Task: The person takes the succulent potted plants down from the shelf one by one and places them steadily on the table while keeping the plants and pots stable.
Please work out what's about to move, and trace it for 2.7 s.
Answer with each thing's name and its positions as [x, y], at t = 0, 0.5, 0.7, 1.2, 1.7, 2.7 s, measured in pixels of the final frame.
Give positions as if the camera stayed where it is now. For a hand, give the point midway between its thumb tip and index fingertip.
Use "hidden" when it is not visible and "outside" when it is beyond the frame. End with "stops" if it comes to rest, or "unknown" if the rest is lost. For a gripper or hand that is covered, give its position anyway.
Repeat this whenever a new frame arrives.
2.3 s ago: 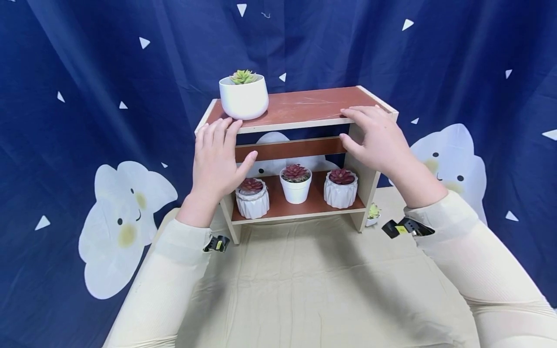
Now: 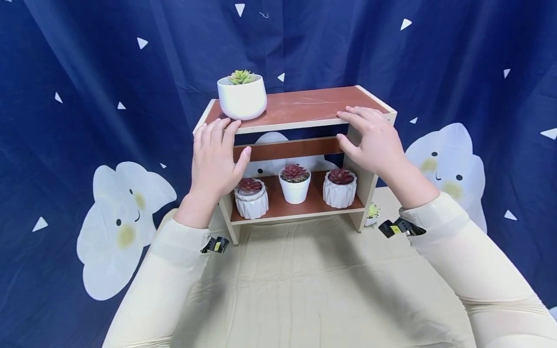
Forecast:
left hand: [241, 134] [241, 132] [241, 131] [239, 128] [231, 117] [227, 94]

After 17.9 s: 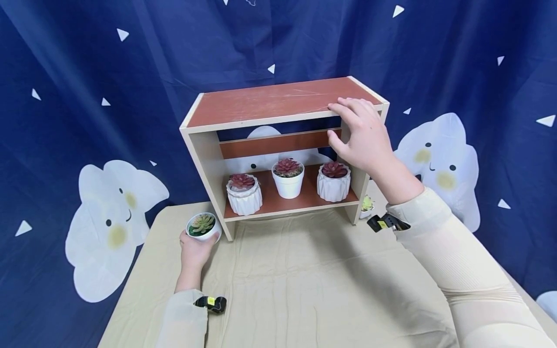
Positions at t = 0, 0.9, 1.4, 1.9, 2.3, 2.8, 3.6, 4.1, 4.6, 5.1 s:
left hand: [198, 234] [197, 235] [196, 235] [194, 234] [194, 232] [190, 230] [191, 222] [192, 218] [190, 210] [191, 201]

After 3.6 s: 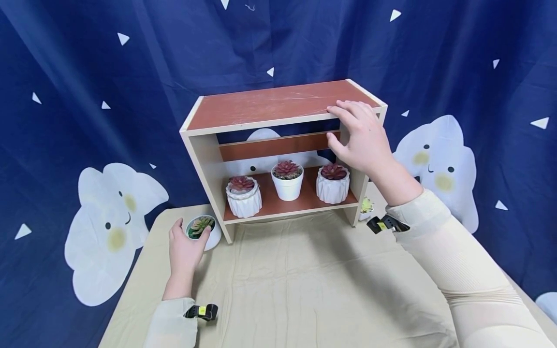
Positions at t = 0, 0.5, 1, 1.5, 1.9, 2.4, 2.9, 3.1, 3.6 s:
left hand: [191, 224] [192, 220] [190, 213] [191, 204] [188, 199] [188, 190] [188, 184] [188, 180] [188, 175]

